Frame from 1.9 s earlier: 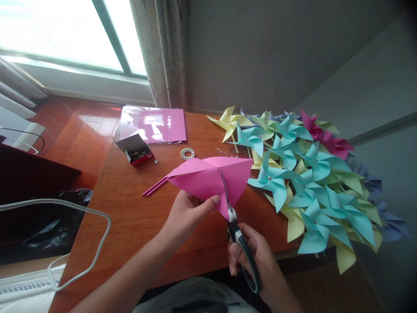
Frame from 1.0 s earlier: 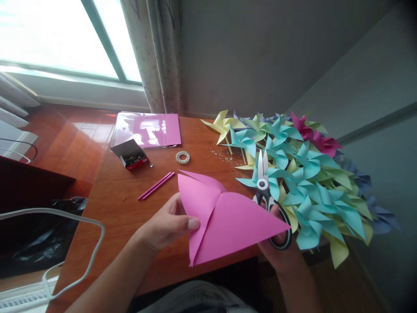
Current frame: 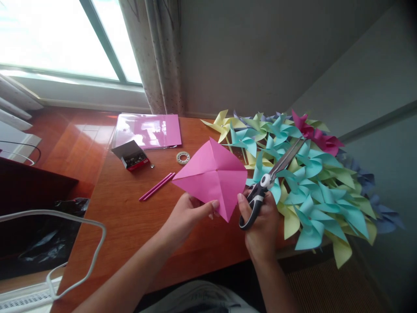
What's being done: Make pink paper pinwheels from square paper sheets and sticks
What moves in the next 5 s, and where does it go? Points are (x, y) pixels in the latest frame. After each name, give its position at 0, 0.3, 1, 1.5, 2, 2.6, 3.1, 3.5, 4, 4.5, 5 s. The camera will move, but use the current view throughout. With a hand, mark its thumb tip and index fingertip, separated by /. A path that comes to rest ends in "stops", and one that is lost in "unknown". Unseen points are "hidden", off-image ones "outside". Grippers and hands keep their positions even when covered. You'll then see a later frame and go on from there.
creased pink paper square: (214, 177) (194, 168) (195, 167) (194, 168) (194, 168) (194, 167) (194, 167) (193, 166) (193, 166) (193, 168) (198, 171)
black and white scissors: (263, 186) (254, 212) (233, 238) (233, 236) (233, 236) (233, 235) stops
left hand: (222, 203)/(218, 207) (210, 192)/(206, 200) (211, 191)/(207, 199) (210, 192)/(208, 197) (211, 192)/(207, 196) (211, 191)/(208, 195) (210, 191)/(207, 197) (210, 192)/(206, 198) (210, 192)/(206, 198) (210, 192)/(207, 196) (213, 195)/(211, 194)
right hand: (239, 194)/(249, 195) (251, 226)/(248, 228) (241, 259)/(232, 256) (238, 256)/(232, 254) (237, 258)/(232, 254) (236, 256)/(233, 254) (234, 255)/(233, 254) (232, 255)/(233, 254) (229, 253)/(234, 255) (229, 256)/(232, 255) (231, 251)/(232, 252)

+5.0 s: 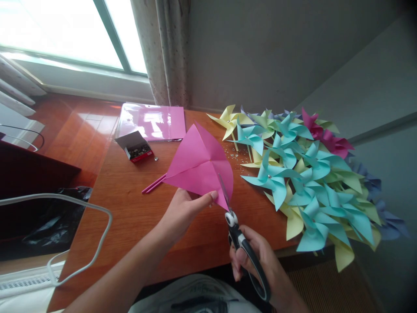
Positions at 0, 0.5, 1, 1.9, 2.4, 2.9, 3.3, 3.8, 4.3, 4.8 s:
creased pink paper square: (203, 166) (203, 166) (204, 170) (206, 170) (206, 170) (207, 172) (207, 171) (207, 172) (182, 157) (219, 198)
black and white scissors: (235, 230) (234, 229) (233, 232) (233, 231) (233, 230) (233, 229) (231, 229) (232, 228) (245, 243) (263, 183)
left hand: (219, 191)/(216, 190) (219, 191)/(215, 190) (214, 186)/(209, 188) (215, 189)/(211, 190) (216, 189)/(211, 190) (217, 190)/(213, 193) (217, 190)/(214, 193) (218, 191)/(217, 193) (198, 178)/(195, 167) (212, 212)/(221, 199)
right hand: (235, 250)/(235, 250) (231, 248)/(235, 249) (232, 252)/(234, 251) (231, 251)/(232, 250) (229, 248)/(232, 248) (230, 246)/(230, 246) (229, 248)/(229, 247) (228, 245)/(228, 244) (235, 274)/(242, 256) (248, 198)/(255, 192)

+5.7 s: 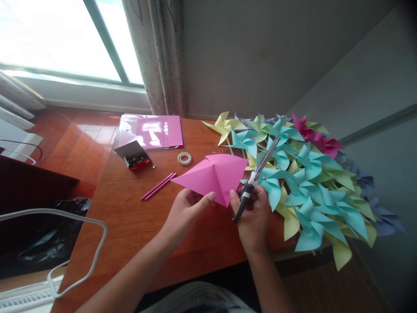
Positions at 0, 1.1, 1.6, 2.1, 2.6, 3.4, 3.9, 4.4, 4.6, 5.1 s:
creased pink paper square: (214, 175) (201, 169) (205, 175) (204, 175) (204, 175) (204, 175) (204, 175) (206, 178) (208, 179) (210, 180)
black and white scissors: (250, 185) (232, 238) (230, 232) (230, 231) (230, 231) (230, 231) (230, 231) (230, 230) (230, 227) (229, 226)
left hand: (217, 194)/(215, 194) (204, 185)/(202, 189) (210, 188)/(207, 197) (210, 189)/(208, 197) (210, 189)/(208, 198) (210, 189)/(208, 195) (210, 189)/(208, 197) (211, 191)/(210, 197) (213, 193)/(212, 199) (216, 195)/(214, 200)
right hand: (231, 191)/(242, 190) (234, 258)/(233, 254) (229, 250)/(229, 248) (228, 248)/(229, 247) (227, 248)/(229, 247) (226, 248)/(230, 249) (225, 248)/(232, 251) (229, 250)/(231, 251) (227, 245)/(229, 246) (227, 241)/(228, 244)

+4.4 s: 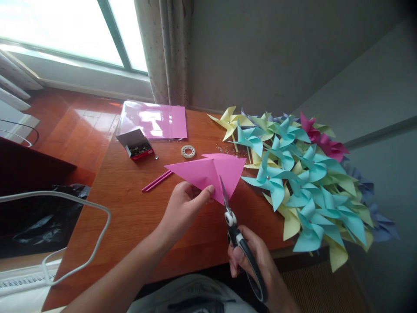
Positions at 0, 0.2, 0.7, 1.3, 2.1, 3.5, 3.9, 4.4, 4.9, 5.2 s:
creased pink paper square: (212, 173) (214, 174) (216, 175) (216, 173) (219, 176) (220, 175) (199, 166) (191, 160) stops
black and white scissors: (233, 227) (233, 224) (233, 223) (233, 222) (234, 221) (233, 220) (237, 238) (237, 188) (227, 174) (224, 173)
left hand: (217, 187)/(215, 193) (219, 189)/(217, 195) (222, 191)/(219, 196) (220, 190)/(218, 195) (223, 193)/(219, 199) (222, 194)/(220, 199) (203, 180)/(203, 186) (194, 174)/(194, 181) stops
right hand: (233, 247)/(232, 248) (231, 242)/(231, 243) (231, 239)/(230, 240) (229, 239)/(230, 240) (230, 236)/(230, 238) (228, 236)/(228, 236) (240, 264)/(233, 251) (238, 207)/(241, 198) (228, 190)/(234, 183) (227, 189)/(231, 182)

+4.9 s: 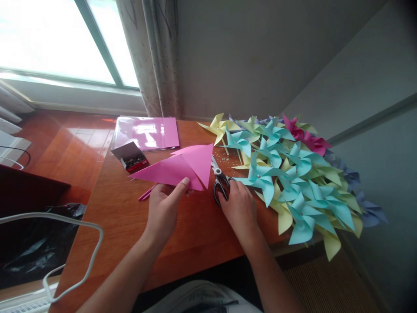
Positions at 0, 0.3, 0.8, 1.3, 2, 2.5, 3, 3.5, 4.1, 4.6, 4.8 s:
creased pink paper square: (184, 167) (184, 167) (186, 169) (205, 223) (206, 223) (203, 223) (202, 226) (204, 225) (204, 224) (204, 225) (201, 227)
left hand: (188, 181)/(189, 186) (189, 180)/(189, 186) (190, 183)/(189, 189) (200, 248)/(203, 237) (209, 195)/(210, 190) (209, 197)/(213, 197) (213, 194)/(212, 198) stops
right hand: (221, 192)/(227, 185) (220, 191)/(224, 184) (223, 189)/(224, 182) (230, 181)/(218, 187) (218, 198)/(219, 196) (214, 191)/(212, 190) (217, 194)/(210, 196) (219, 192)/(214, 191) (214, 193)/(213, 192) (214, 193)/(212, 194) (214, 193)/(211, 196)

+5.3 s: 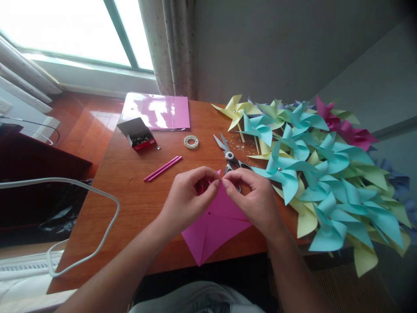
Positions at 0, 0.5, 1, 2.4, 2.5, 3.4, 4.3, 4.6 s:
black and white scissors: (231, 158) (231, 158) (231, 158) (231, 158) (231, 158) (232, 160) (242, 165) (241, 192)
right hand: (225, 181)/(222, 185) (226, 182)/(223, 184) (224, 185)/(218, 183) (225, 185)/(217, 181) (226, 184)/(218, 181) (237, 176)/(238, 166) (240, 184)/(243, 164) (244, 211)/(243, 183)

